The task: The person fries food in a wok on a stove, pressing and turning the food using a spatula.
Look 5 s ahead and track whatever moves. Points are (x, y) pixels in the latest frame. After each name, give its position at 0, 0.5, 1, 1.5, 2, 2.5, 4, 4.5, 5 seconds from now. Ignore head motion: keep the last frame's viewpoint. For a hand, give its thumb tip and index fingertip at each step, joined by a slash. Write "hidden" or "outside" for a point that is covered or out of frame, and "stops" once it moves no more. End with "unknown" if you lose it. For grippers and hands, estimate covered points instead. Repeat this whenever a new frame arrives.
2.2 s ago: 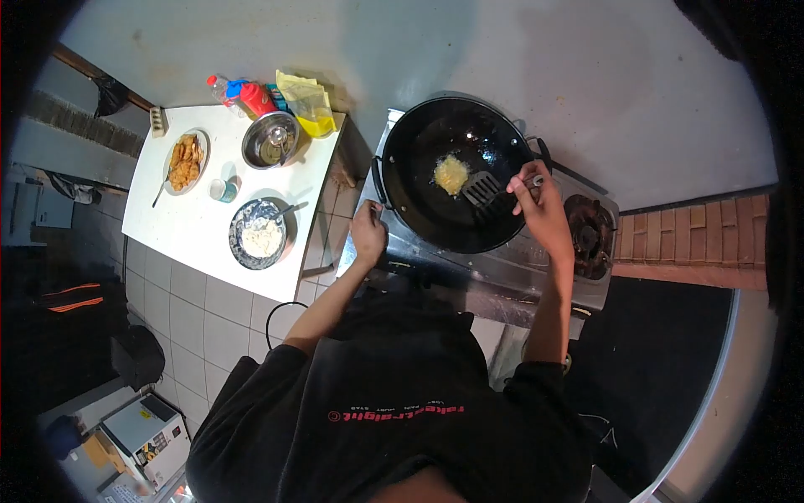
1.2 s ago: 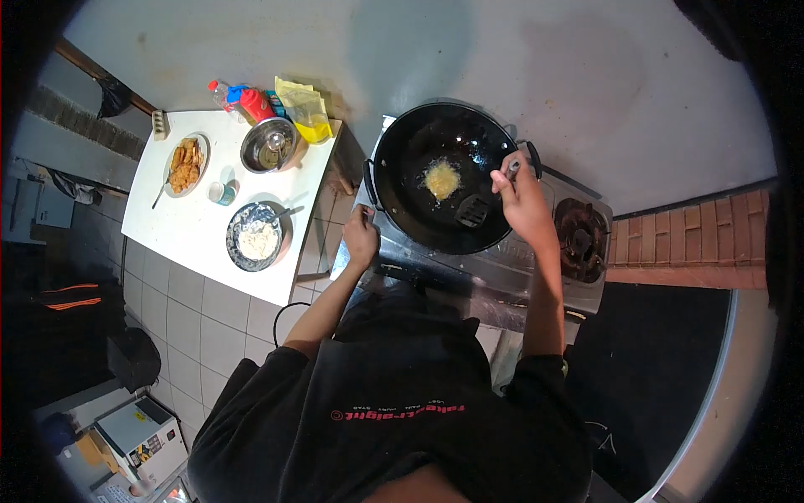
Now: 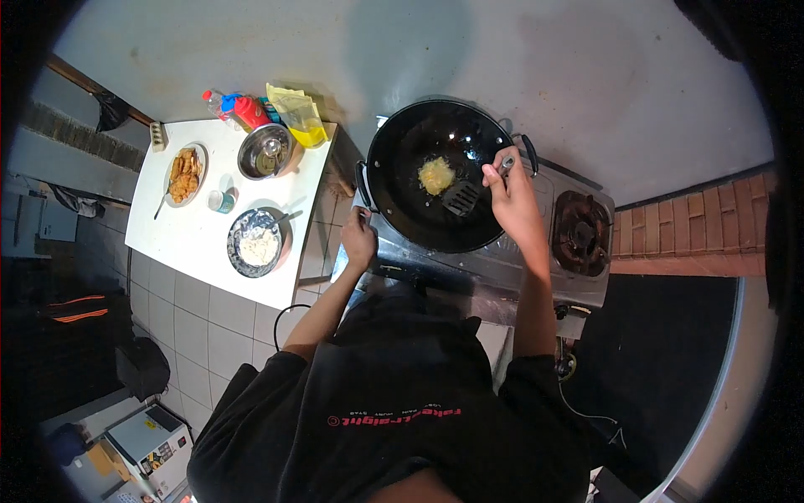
slotted metal spatula: (474, 192) (474, 197) (472, 193) (473, 197) (474, 193) (476, 198) (468, 213) (469, 232) (465, 243)
yellow battered fritter: (436, 175) (436, 175) (436, 175) (436, 175) (436, 175) (436, 175) (431, 187) (429, 201) (428, 211)
right hand: (487, 165)/(497, 165) (489, 166)/(498, 167) (491, 163)/(502, 164) (487, 166)/(496, 166) (491, 165)/(500, 166) (492, 171)/(500, 171) (491, 230)/(483, 226) (482, 271)/(476, 262) (476, 294)/(471, 284)

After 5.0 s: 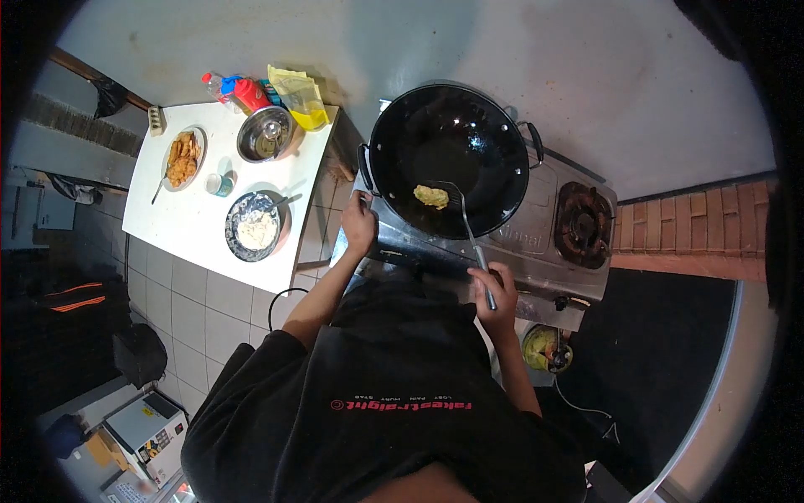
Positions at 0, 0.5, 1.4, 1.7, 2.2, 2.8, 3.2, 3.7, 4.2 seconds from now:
slotted metal spatula: (469, 230) (473, 235) (485, 187) (467, 188) (452, 184) (518, 187) (510, 184) (501, 169) (489, 166)
yellow battered fritter: (431, 196) (432, 210) (440, 170) stops
left hand: (364, 209)/(367, 198) (364, 206)/(366, 196) (362, 207)/(365, 198) (363, 206)/(367, 198) (365, 209)/(367, 195) (359, 204)/(357, 197) (360, 193)/(355, 197) stops
right hand: (478, 282)/(474, 271) (479, 292)/(473, 278) (526, 210)/(516, 211) (505, 203)/(496, 207) (476, 201)/(473, 205) (543, 204)/(536, 204) (514, 205)/(512, 204) (503, 188)/(502, 191) (494, 192)/(491, 195)

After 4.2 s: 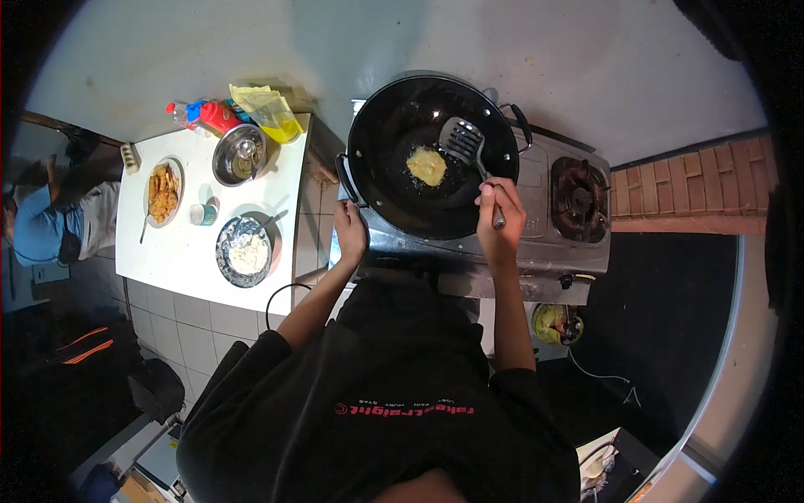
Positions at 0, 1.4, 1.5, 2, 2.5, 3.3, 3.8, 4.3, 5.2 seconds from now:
slotted metal spatula: (477, 160) (472, 159) (473, 157) (482, 153) (492, 171) (481, 163) (477, 162) (466, 158) (472, 170)
right hand: (486, 187)/(483, 190) (491, 176)/(484, 184) (497, 176)/(488, 185) (498, 176)/(493, 185) (504, 160)/(508, 173) (493, 154)/(494, 156) (489, 158)/(494, 163) (472, 156)/(478, 161) (479, 173)/(483, 178)

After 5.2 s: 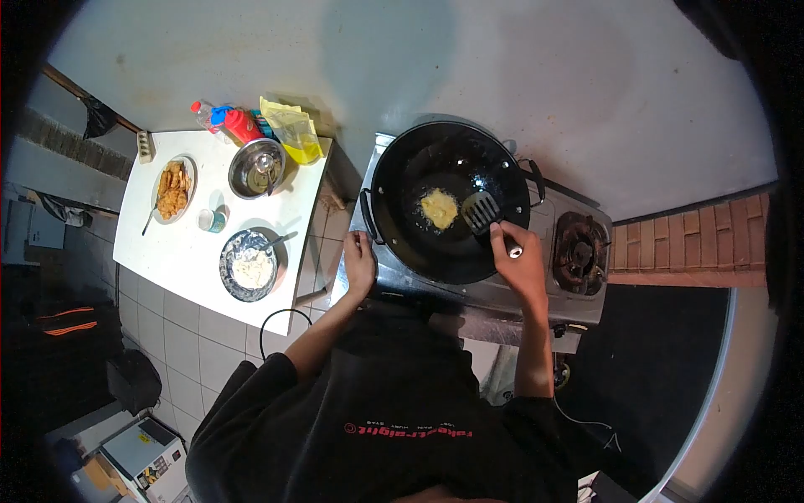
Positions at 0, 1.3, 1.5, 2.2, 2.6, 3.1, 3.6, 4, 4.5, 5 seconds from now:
slotted metal spatula: (490, 223) (495, 174) (500, 173) (457, 172) (453, 160) (452, 155) (464, 138) (490, 171) (480, 213) (499, 212)
right hand: (496, 227)/(498, 231) (504, 188)/(516, 196) (507, 184)/(520, 189) (478, 217)/(484, 208) (489, 214)/(484, 204) (499, 196)/(481, 184) (496, 181)/(483, 171) (512, 180)/(508, 175) (523, 217)/(512, 224) (523, 233)/(517, 231)

